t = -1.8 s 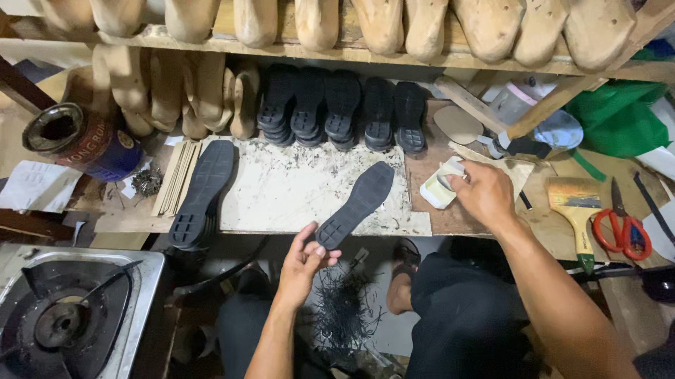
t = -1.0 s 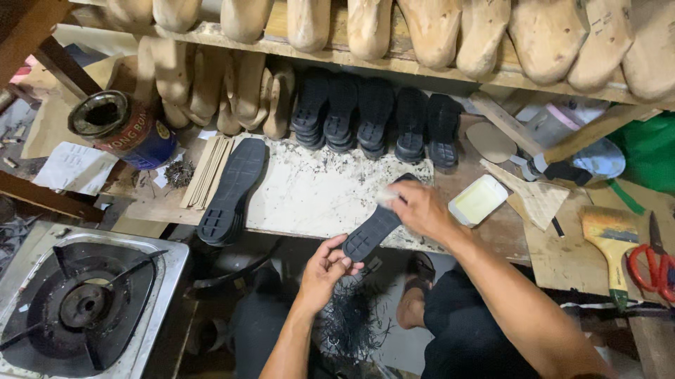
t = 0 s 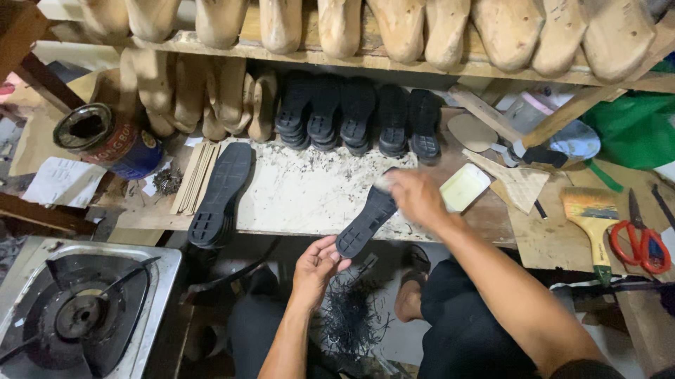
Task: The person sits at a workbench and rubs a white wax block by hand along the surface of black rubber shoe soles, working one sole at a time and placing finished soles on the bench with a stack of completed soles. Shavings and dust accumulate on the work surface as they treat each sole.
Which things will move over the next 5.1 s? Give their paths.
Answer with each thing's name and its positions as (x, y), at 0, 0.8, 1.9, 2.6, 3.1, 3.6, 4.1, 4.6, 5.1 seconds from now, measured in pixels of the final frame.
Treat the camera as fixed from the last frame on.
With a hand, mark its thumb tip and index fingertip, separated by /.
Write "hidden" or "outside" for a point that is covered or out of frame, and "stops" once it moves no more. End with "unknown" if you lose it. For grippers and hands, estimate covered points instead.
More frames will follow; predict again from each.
white wax block: (384, 183) (341, 243) (396, 195) (403, 159) (414, 276) (408, 313) (401, 309) (402, 309) (397, 303)
black rubber shoe sole: (370, 216) (374, 205) (375, 207) (376, 207) (378, 213) (414, 202) (440, 125) (434, 126) (430, 120)
left hand: (335, 255)/(336, 238) (336, 252)/(331, 235) (339, 252)/(334, 235) (340, 249)/(335, 235) (338, 255)/(335, 240) (373, 228)/(365, 212) (416, 139)/(409, 129) (413, 146)/(405, 141) (355, 230)/(351, 222)
right hand: (392, 188)/(386, 178) (357, 247)/(344, 236) (401, 200)/(398, 189) (408, 164)/(405, 156) (423, 286)/(420, 271) (412, 317)/(409, 309) (406, 316)/(409, 310) (406, 314)/(405, 303) (399, 306)/(398, 294)

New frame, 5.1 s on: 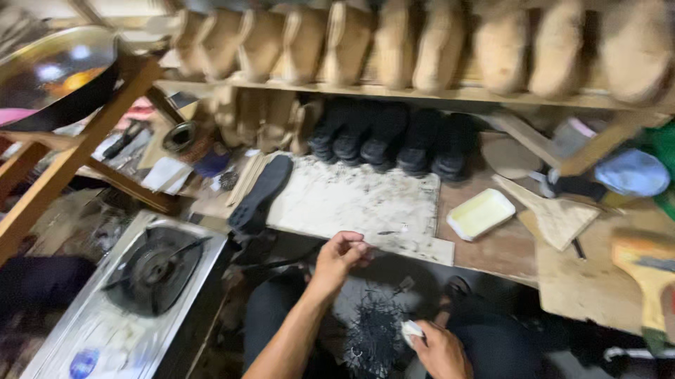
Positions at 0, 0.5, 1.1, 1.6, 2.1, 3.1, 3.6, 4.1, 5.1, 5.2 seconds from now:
white wax block: (411, 332) (413, 332) (414, 338) (415, 339) (444, 319) (479, 212) (482, 208) (419, 194) (415, 206) (387, 224)
black rubber shoe sole: (262, 192) (262, 190) (359, 210) (361, 206) (366, 219) (373, 224) (383, 234) stops
left hand: (362, 243)/(360, 236) (249, 224)/(235, 211) (332, 253)/(328, 234) (343, 252)/(337, 225) (330, 261)/(321, 238) (330, 263)/(329, 242) (336, 271)/(338, 250) (335, 267)/(339, 247) stops
right hand: (412, 335)/(414, 323) (414, 336)/(416, 324) (417, 345)/(419, 337) (418, 346)/(420, 339) (451, 326)/(447, 320) (481, 220)/(483, 209) (477, 214)/(484, 204) (415, 199)/(421, 193) (411, 217)/(416, 205) (391, 230)/(392, 217)

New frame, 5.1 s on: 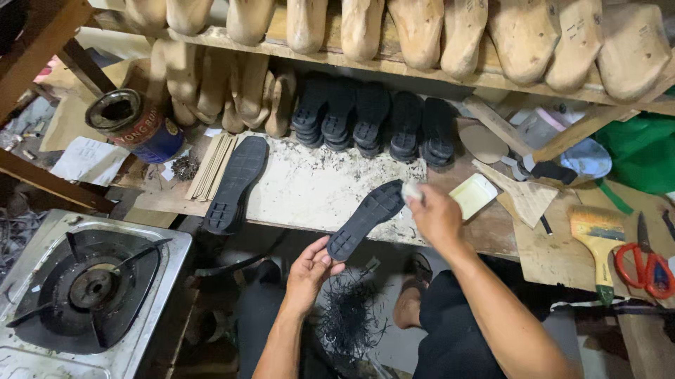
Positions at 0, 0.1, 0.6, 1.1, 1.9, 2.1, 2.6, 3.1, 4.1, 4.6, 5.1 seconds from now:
white wax block: (411, 192) (386, 211) (368, 201) (333, 230) (345, 242) (351, 231) (405, 178) (406, 167) (381, 189) (358, 265) (398, 330)
right hand: (408, 203)/(411, 191) (392, 216)/(391, 204) (377, 204)/(372, 192) (344, 234)/(336, 222) (355, 244)/(352, 231) (355, 236)/(353, 226) (400, 186)/(402, 175) (404, 175)/(405, 167) (389, 191)/(386, 182) (372, 269)/(369, 257) (400, 334)/(398, 322)

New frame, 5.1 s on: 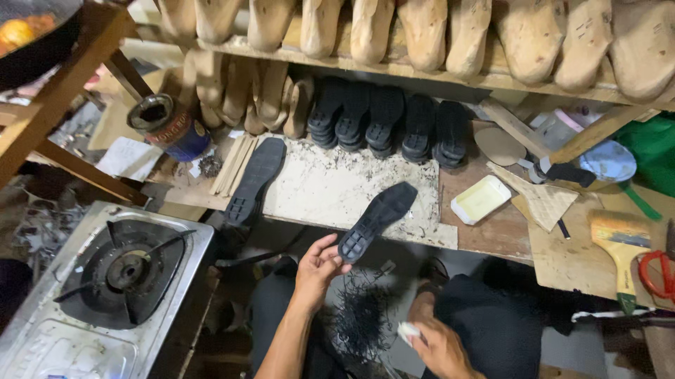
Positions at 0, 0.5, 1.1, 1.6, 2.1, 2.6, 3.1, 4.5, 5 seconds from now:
white wax block: (408, 332) (398, 324) (400, 323) (399, 322) (402, 325) (438, 229) (370, 188) (357, 212) (342, 251)
black rubber shoe sole: (378, 220) (332, 120) (330, 106) (323, 105) stops
black rubber shoe sole: (255, 180) (255, 180) (255, 180) (269, 169) (299, 181) (371, 217) (358, 222) (373, 209) (373, 207)
left hand: (339, 258)/(336, 236) (305, 150)/(295, 134) (318, 118)/(307, 111) (269, 192)/(251, 174) (297, 210)/(282, 191) (333, 260)/(331, 240) (335, 254)/(336, 234) stops
right hand: (410, 336)/(409, 324) (397, 328)/(401, 323) (396, 323)/(399, 318) (397, 327)/(400, 323) (400, 328)/(402, 324) (436, 237)/(438, 230) (374, 191)/(374, 181) (366, 214)/(361, 204) (363, 254)/(343, 242)

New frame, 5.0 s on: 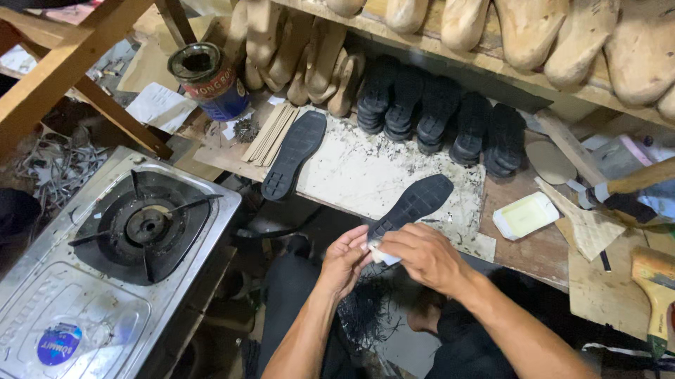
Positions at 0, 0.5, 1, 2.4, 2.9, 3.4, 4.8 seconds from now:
white wax block: (381, 252) (403, 231) (446, 187) (411, 287) (409, 345) (410, 329) (409, 331)
black rubber shoe sole: (411, 208) (415, 209) (412, 210) (415, 212) (408, 218) (416, 101) (409, 103)
left hand: (365, 245)/(368, 228) (366, 244)/(369, 227) (369, 244)/(371, 229) (370, 246)/(372, 234) (372, 248)/(369, 228) (396, 126)/(385, 104) (307, 190)/(295, 169)
right hand: (402, 258)/(384, 244) (402, 243)/(401, 229) (443, 196)/(442, 184) (422, 294)/(418, 280) (414, 349)/(412, 339) (408, 334)/(412, 328) (407, 337)/(409, 334)

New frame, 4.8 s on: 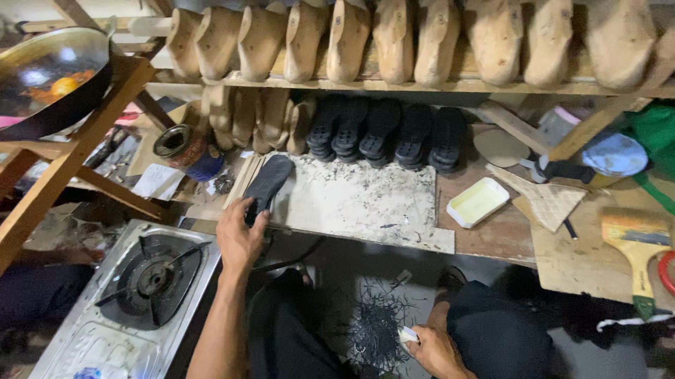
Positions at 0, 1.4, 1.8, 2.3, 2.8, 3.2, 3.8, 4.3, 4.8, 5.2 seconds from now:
white wax block: (408, 336) (478, 199) (477, 192) (416, 178) (413, 181) (415, 191) (372, 211) (361, 215) (341, 248) (358, 237)
black rubber shoe sole: (266, 185) (380, 223) (383, 225) (384, 224) (384, 223) (383, 224) (379, 226) (382, 220) (385, 212) (386, 216)
left hand: (268, 216)/(254, 200) (339, 261)/(340, 244) (343, 262)/(345, 244) (345, 262)/(348, 244) (347, 262)/(349, 242) (347, 263)/(348, 245) (345, 258)/(347, 243) (345, 256)/(345, 240) stops
right hand: (407, 342)/(410, 339) (482, 206)/(478, 195) (471, 200)/(476, 188) (414, 184)/(416, 175) (414, 189)/(412, 179) (412, 203)/(414, 192) (386, 205)/(378, 196) (364, 222)/(358, 213) (360, 253)/(338, 244) (366, 247)/(358, 236)

